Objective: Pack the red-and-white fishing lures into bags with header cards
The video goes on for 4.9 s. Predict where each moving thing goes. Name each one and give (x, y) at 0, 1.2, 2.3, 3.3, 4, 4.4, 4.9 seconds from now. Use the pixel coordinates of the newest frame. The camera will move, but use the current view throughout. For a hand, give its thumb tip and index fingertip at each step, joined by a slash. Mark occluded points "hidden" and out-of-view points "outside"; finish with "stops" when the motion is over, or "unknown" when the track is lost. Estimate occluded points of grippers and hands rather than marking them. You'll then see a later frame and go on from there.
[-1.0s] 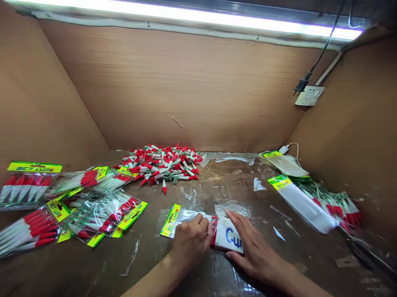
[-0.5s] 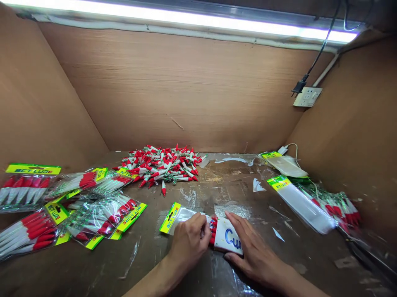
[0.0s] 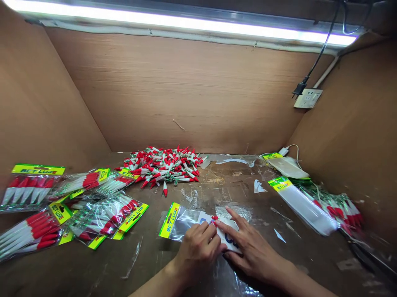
clear bag with yellow header card: (185, 224) hidden (221, 242) (220, 222) (226, 230) (223, 238) (227, 236)
white card sleeve with blue lettering: (228, 232) (201, 195) (246, 184) stops
bunch of red-and-white lures: (215, 220) hidden (218, 230) (220, 218) (228, 224) (226, 231) (229, 231)
left hand: (224, 244)/(218, 245) (222, 223)/(215, 185) (203, 191)/(213, 185) (224, 208)/(221, 208) (228, 214)/(224, 212) (228, 219)/(223, 219) (229, 217)/(222, 223)
right hand: (232, 252)/(219, 222) (248, 181)/(262, 139) (230, 208)/(230, 210) (227, 213)/(227, 211) (235, 207)/(233, 208) (233, 213)/(232, 214) (234, 211)/(233, 214)

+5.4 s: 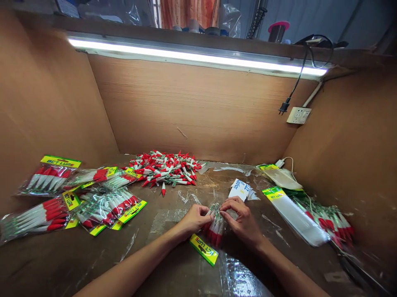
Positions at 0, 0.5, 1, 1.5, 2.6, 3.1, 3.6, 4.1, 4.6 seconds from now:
left hand: (217, 217)/(210, 223) (218, 220)/(213, 225) (215, 213)/(212, 216) (211, 220)/(211, 220) (209, 220)/(211, 216) (215, 215)/(207, 216) (215, 225)/(212, 215) (217, 225)/(218, 218) (216, 224)/(215, 221)

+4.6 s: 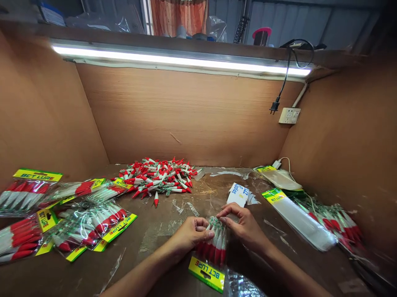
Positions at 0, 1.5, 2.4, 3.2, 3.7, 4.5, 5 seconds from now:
clear bag with yellow header card: (212, 251) (210, 242) (211, 235) (212, 268) (212, 275) (213, 251) (212, 267)
bunch of red-and-white lures: (214, 243) (212, 235) (211, 230) (211, 263) (211, 268) (213, 247) (211, 260)
left hand: (215, 235)/(213, 232) (217, 229)/(211, 231) (211, 215)/(213, 211) (213, 221)/(218, 223) (216, 224)/(220, 230) (209, 212)/(212, 207) (212, 226)/(211, 232)
right hand: (222, 218)/(221, 219) (220, 217)/(219, 216) (216, 221)/(221, 228) (210, 220)/(204, 215) (218, 201)/(215, 206) (218, 216)/(220, 221) (217, 227)/(218, 230)

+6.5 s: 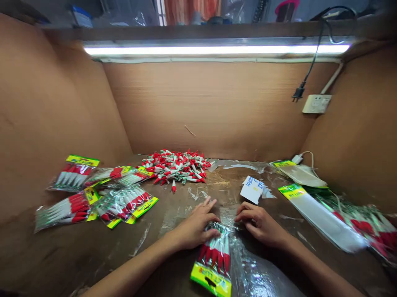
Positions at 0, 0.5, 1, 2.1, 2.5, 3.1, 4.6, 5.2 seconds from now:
clear bag with yellow header card: (215, 257) (124, 172) (112, 169) stops
white card sleeve with blue lettering: (252, 190) (252, 190) (247, 186) (196, 202) (196, 200) (195, 203) (197, 205) (194, 206)
bunch of red-and-white lures: (216, 251) (122, 172) (110, 171) stops
red-and-white fishing lure: hidden hidden hidden (198, 175) (210, 173) (206, 215) stops
red-and-white fishing lure: hidden hidden hidden hidden hidden hidden (217, 201) (211, 210)
left hand: (220, 238)/(222, 224) (118, 167)/(110, 161) (188, 191)/(192, 183) (195, 221)/(197, 189) (194, 218)/(195, 190) (193, 220)/(195, 191) (195, 222)/(200, 194) (198, 224)/(201, 196)
right hand: (247, 223)/(236, 225) (241, 219)/(231, 218) (247, 196)/(243, 181) (198, 176)/(201, 177) (215, 180)/(215, 181) (207, 186)/(205, 186) (227, 202)/(223, 203) (209, 212)/(209, 213)

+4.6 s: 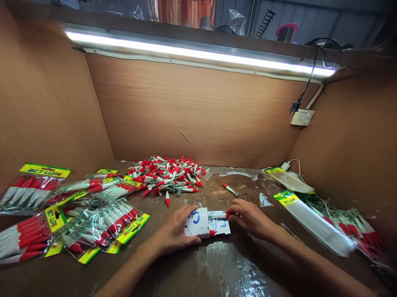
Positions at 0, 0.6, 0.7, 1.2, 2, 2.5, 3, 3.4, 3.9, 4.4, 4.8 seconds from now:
red-and-white fishing lure: (219, 214) (213, 225) (213, 227) (217, 231) stops
red-and-white fishing lure: (230, 190) (230, 190) (230, 190) (226, 179) (216, 215) (216, 226) stops
red-and-white fishing lure: hidden hidden hidden hidden hidden (203, 173) (207, 173) (230, 180) (232, 204) (228, 206) (216, 218)
right hand: (232, 216)/(227, 217) (214, 229)/(213, 230) (214, 232)/(212, 232) (224, 179)/(224, 176) (221, 216)/(220, 214) (212, 177)/(208, 175) (212, 173)/(212, 172) (229, 182)/(226, 174) (234, 205)/(230, 201) (235, 199)/(233, 206) (219, 220)/(215, 217)

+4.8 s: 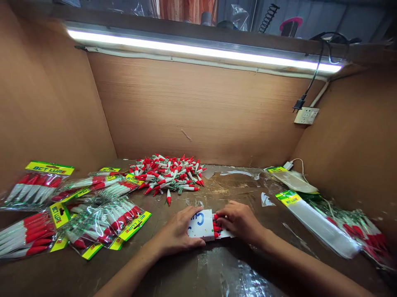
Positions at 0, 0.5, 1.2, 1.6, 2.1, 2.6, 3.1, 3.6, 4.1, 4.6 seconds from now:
white card sleeve with blue lettering: (203, 224) (204, 226) (205, 229) (208, 229) (208, 227) (206, 229) (214, 225) (213, 230) stops
red-and-white fishing lure: hidden (202, 171) (204, 171) (231, 214) (219, 215) (219, 219) (225, 217) (225, 217) hidden hidden
clear bag with yellow header card: (317, 223) (317, 223) (317, 223) (317, 223) (317, 223) (317, 223) (324, 221) (298, 200) (200, 226) (189, 246)
left hand: (203, 246)/(204, 209) (201, 248)/(203, 210) (203, 252)/(204, 210) (203, 248)/(206, 212) (203, 245)/(207, 212) (204, 247)/(212, 217) (211, 239)/(215, 213) (210, 219)/(208, 198) (201, 210)/(197, 215) (206, 225)/(201, 225)
right hand: (219, 218)/(215, 215) (207, 173)/(202, 172) (209, 175)/(205, 174) (239, 214)/(233, 213) (217, 217)/(217, 216) (221, 226)/(217, 225) (274, 201)/(272, 198) (285, 197)/(279, 195) (222, 216)/(229, 188) (212, 215)/(214, 222)

